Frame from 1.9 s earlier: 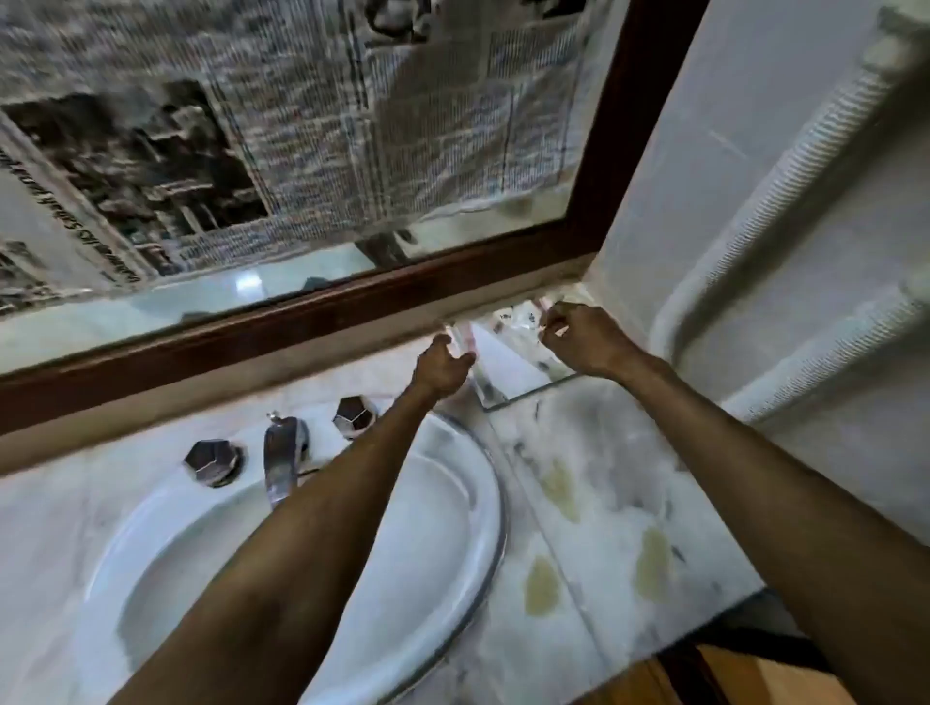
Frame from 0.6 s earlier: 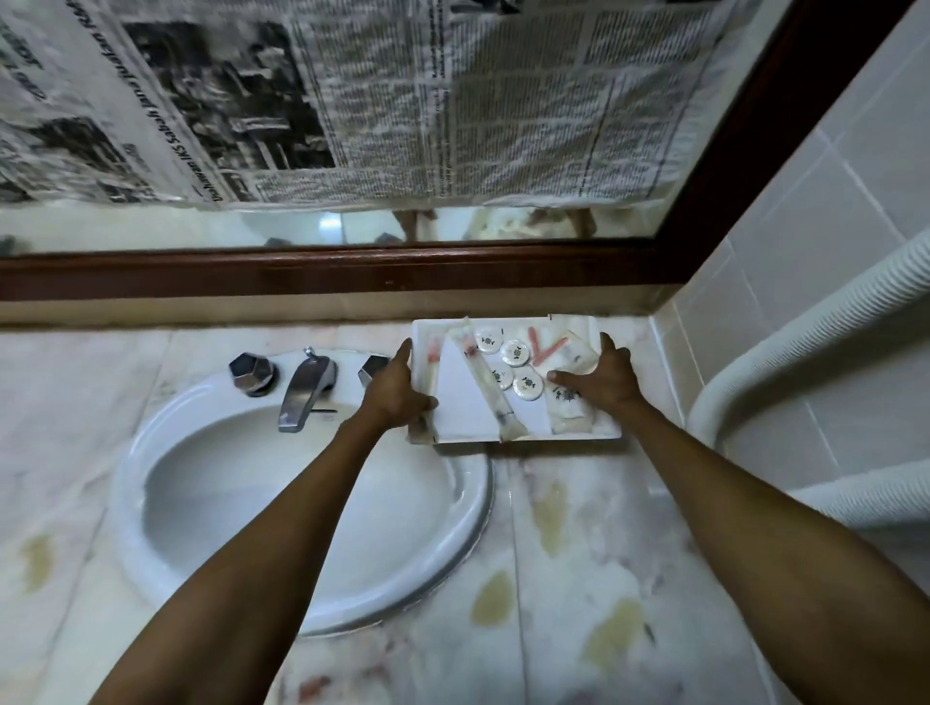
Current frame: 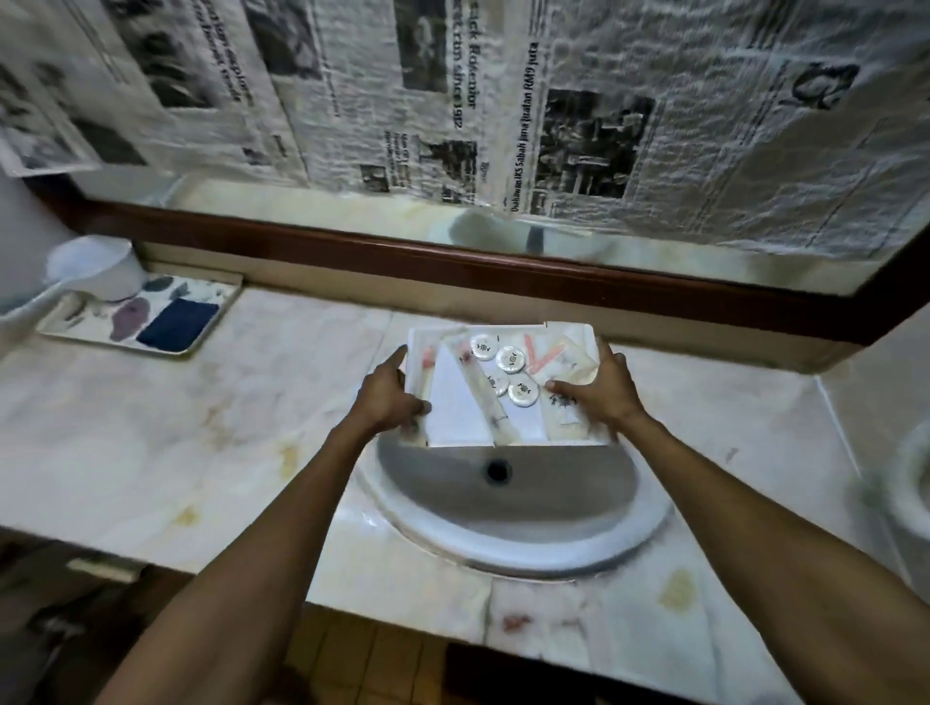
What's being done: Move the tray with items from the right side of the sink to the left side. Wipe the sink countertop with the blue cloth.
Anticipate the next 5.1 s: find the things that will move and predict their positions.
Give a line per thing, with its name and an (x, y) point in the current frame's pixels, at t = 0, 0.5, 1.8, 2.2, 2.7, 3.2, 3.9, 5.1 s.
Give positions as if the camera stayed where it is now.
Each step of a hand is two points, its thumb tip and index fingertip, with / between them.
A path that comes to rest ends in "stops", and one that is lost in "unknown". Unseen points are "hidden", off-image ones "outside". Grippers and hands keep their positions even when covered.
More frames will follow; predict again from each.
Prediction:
white tray with toiletries: (503, 385) (260, 395) outside (3, 427) (17, 413) (7, 410) stops
blue cloth: (177, 324) (177, 324) (177, 324) (177, 324) (177, 324) (177, 324) (175, 307) (265, 310)
left hand: (428, 408)/(405, 347) (174, 446)/(139, 389) outside outside outside (78, 327)/(83, 324) (169, 281)/(183, 278) (282, 308)/(284, 292)
right hand: (543, 389)/(584, 344) (292, 384)/(331, 337) (15, 450)/(42, 360) (49, 415)/(64, 344) (74, 388)/(87, 345) (187, 317)/(200, 306) (254, 322)/(275, 307) (383, 356)/(403, 348)

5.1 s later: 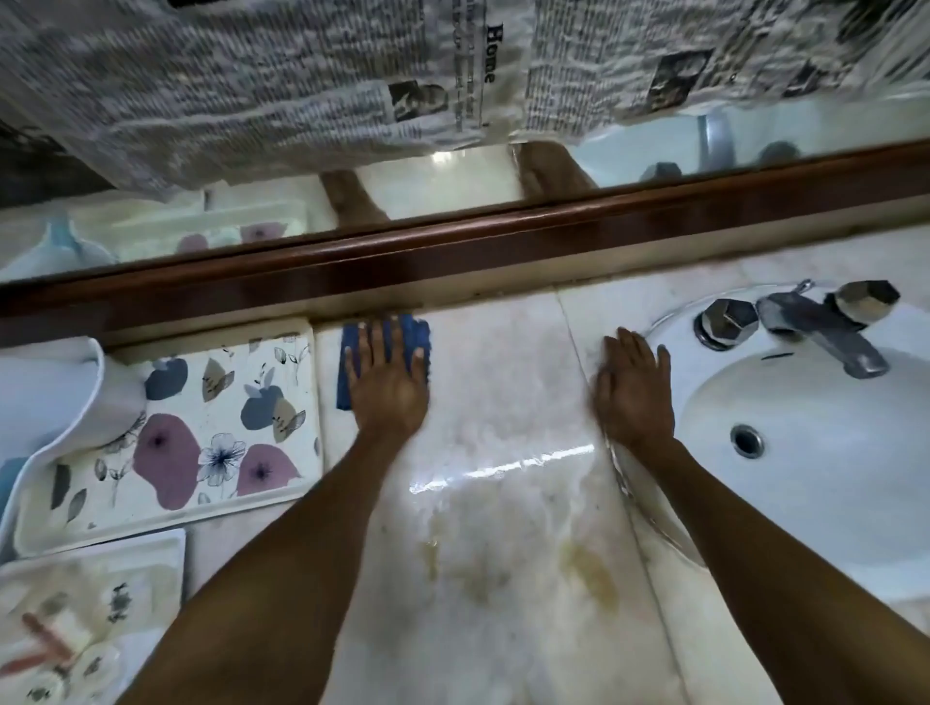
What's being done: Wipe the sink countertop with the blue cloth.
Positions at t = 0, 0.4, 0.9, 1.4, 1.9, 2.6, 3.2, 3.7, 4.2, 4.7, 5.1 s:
blue cloth: (384, 362) (472, 402) (564, 381) (564, 403) (547, 454) (410, 585) (369, 613) outside outside outside outside
left hand: (413, 351)/(389, 322) (505, 418)/(514, 380) (598, 395)/(606, 358) (601, 412)/(600, 371) (584, 465)/(581, 421) (450, 583)/(439, 531) (413, 607)/(397, 555) outside/(327, 674) outside/(284, 704) outside (371, 686)/(325, 650)
right hand: (608, 370)/(613, 345) (610, 367)/(611, 345) (657, 375)/(656, 342) (658, 375)/(656, 344) (623, 384)/(640, 347) (592, 414)/(593, 393) (581, 426)/(587, 400) (384, 547)/(387, 497) (363, 623)/(362, 558) (368, 621)/(365, 558) (420, 635)/(412, 577)

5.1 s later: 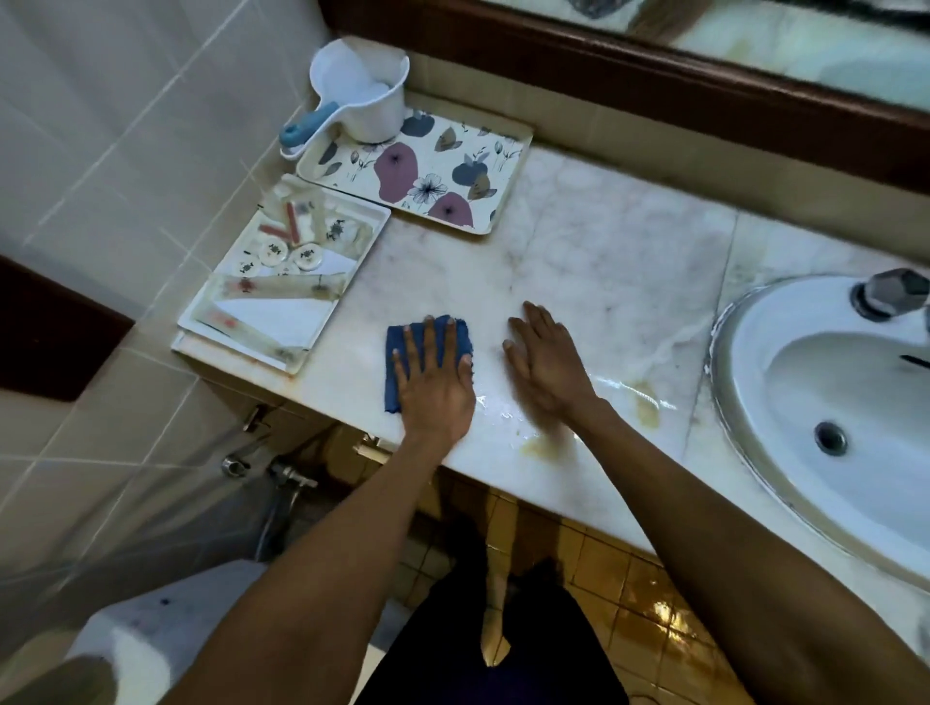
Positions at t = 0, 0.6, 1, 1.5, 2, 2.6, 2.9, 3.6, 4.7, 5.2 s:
blue cloth: (429, 363) (568, 438) (568, 390) (547, 384) (554, 417) (615, 426) (691, 482) outside outside outside
left hand: (459, 357)/(441, 322) (596, 447)/(602, 406) (595, 385)/(584, 347) (563, 410)/(571, 349) (589, 426)/(587, 382) (646, 446)/(654, 404) (730, 504)/(729, 454) outside outside outside
right hand: (511, 341)/(516, 321) (756, 416)/(783, 399) (757, 406)/(765, 407) (757, 406)/(762, 409) (762, 412)/(763, 404) (833, 483)/(830, 510) (863, 507)/(853, 521) outside outside outside

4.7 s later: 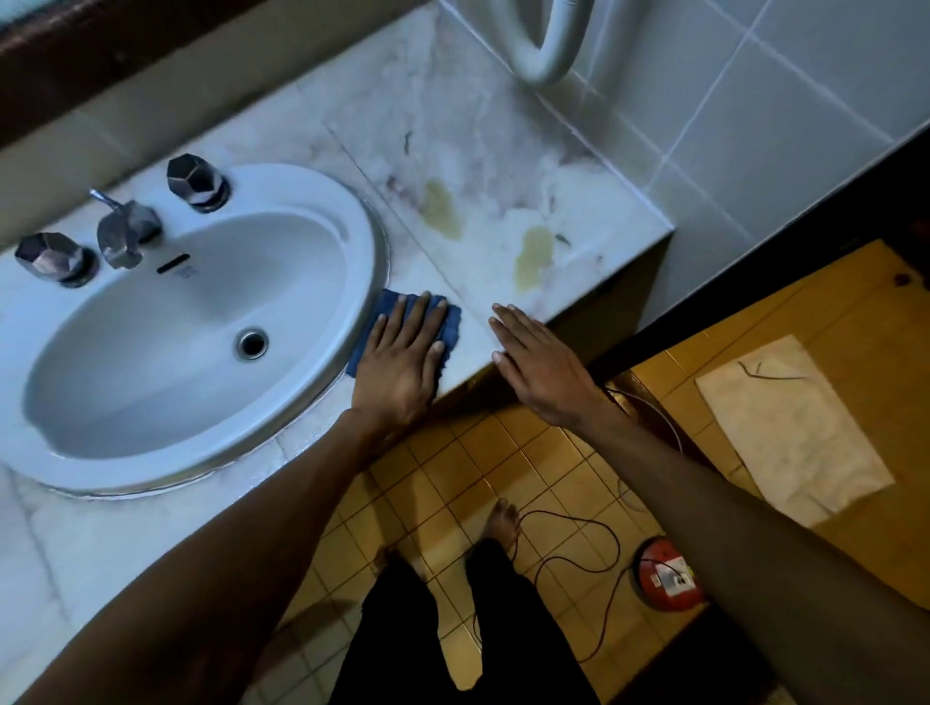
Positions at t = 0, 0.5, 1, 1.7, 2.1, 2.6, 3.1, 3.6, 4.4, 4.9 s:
blue cloth: (404, 337) (414, 279) (448, 205) (493, 194) (479, 219) (500, 251) (506, 250) (484, 243) (276, 126) (348, 62)
left hand: (431, 344)/(433, 302) (435, 268)/(428, 239) (480, 221)/(485, 181) (522, 197)/(531, 173) (514, 227)/(515, 189) (535, 255)/(525, 215) (539, 267)/(541, 226) (518, 256)/(516, 215) (303, 113)/(275, 93) (375, 64)/(377, 38)
right hand: (496, 353)/(494, 317) (581, 220)/(601, 194) (581, 206)/(595, 178) (593, 205)/(601, 180) (593, 208)/(602, 183) (590, 211)/(605, 180) (585, 214)/(604, 182) (578, 208)/(588, 175) (427, 111)/(440, 91) (430, 104)/(437, 77)

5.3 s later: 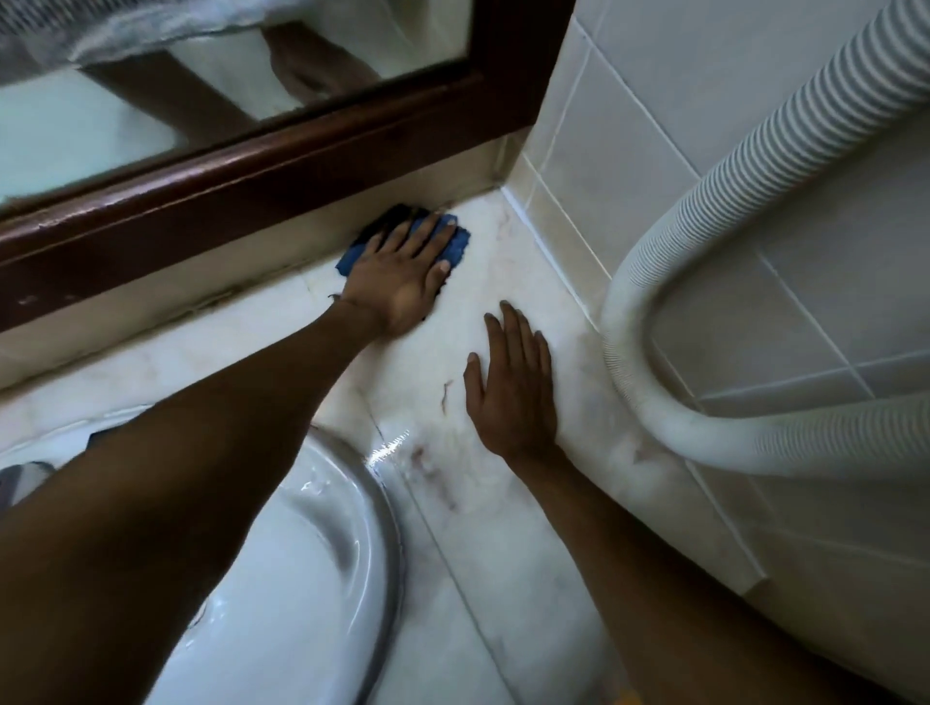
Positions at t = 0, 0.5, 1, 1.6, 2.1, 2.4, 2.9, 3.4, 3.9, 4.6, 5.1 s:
blue cloth: (404, 253) (448, 262) (425, 299) (542, 428) (612, 520) (563, 521) (640, 673) outside outside outside outside
left hand: (443, 256)/(445, 216) (483, 285)/(505, 250) (458, 324)/(480, 286) (577, 452)/(593, 405) (649, 540)/(653, 483) (601, 527)/(599, 468) (675, 701)/(697, 643) outside/(466, 699) outside outside outside
right hand: (480, 356)/(496, 318) (487, 357)/(500, 324) (521, 389)/(527, 357) (621, 521)/(626, 482) (690, 625)/(696, 576) (709, 643)/(712, 590) (746, 658)/(743, 599) outside/(521, 629) outside outside outside

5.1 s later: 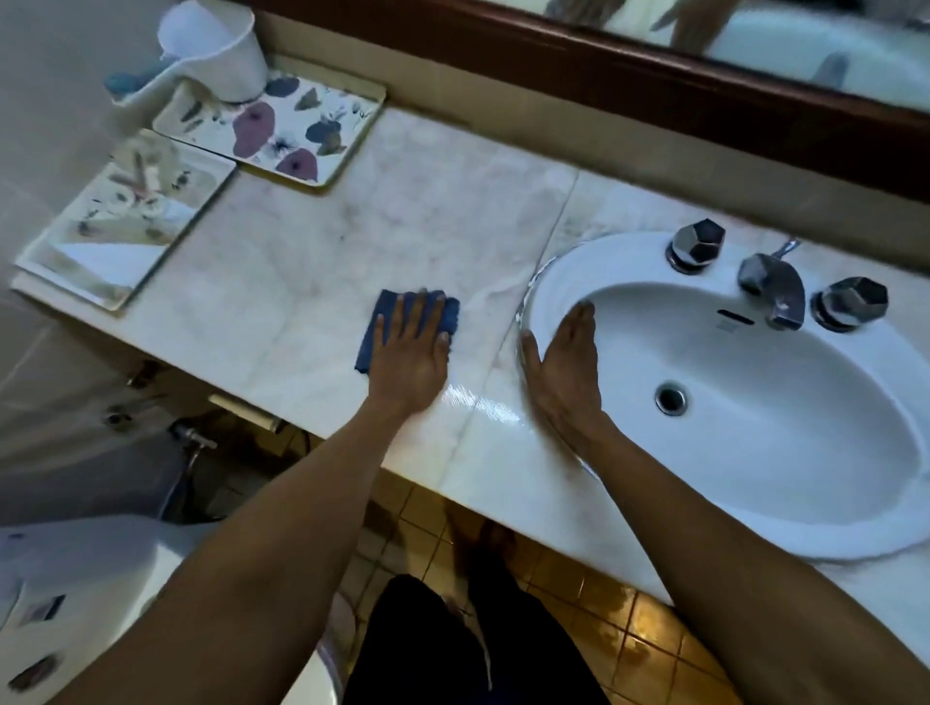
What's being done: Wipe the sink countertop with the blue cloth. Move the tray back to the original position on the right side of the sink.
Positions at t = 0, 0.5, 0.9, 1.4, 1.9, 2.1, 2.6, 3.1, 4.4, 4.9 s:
white tray with toiletries: (128, 218) (128, 218) (128, 218) (128, 218) (128, 218) (128, 218) (128, 218) (153, 262) (702, 299) outside
blue cloth: (407, 333) (366, 294) (275, 300) (400, 227) (408, 193) stops
left hand: (437, 334)/(432, 297) (394, 290)/(386, 257) (301, 293)/(291, 261) (424, 236)/(428, 208) (315, 158)/(331, 158) (153, 187)/(164, 184) (79, 273)/(33, 282) (70, 318)/(41, 298) (561, 306)/(551, 217) (867, 273)/(862, 248)
right hand: (532, 333)/(583, 305) (489, 273)/(521, 246) (469, 242)/(510, 219) (492, 236)/(514, 216) (400, 187)/(413, 186) (275, 145)/(288, 149) (174, 172)/(202, 171) (199, 215)/(239, 202) (804, 380)/(899, 309) outside

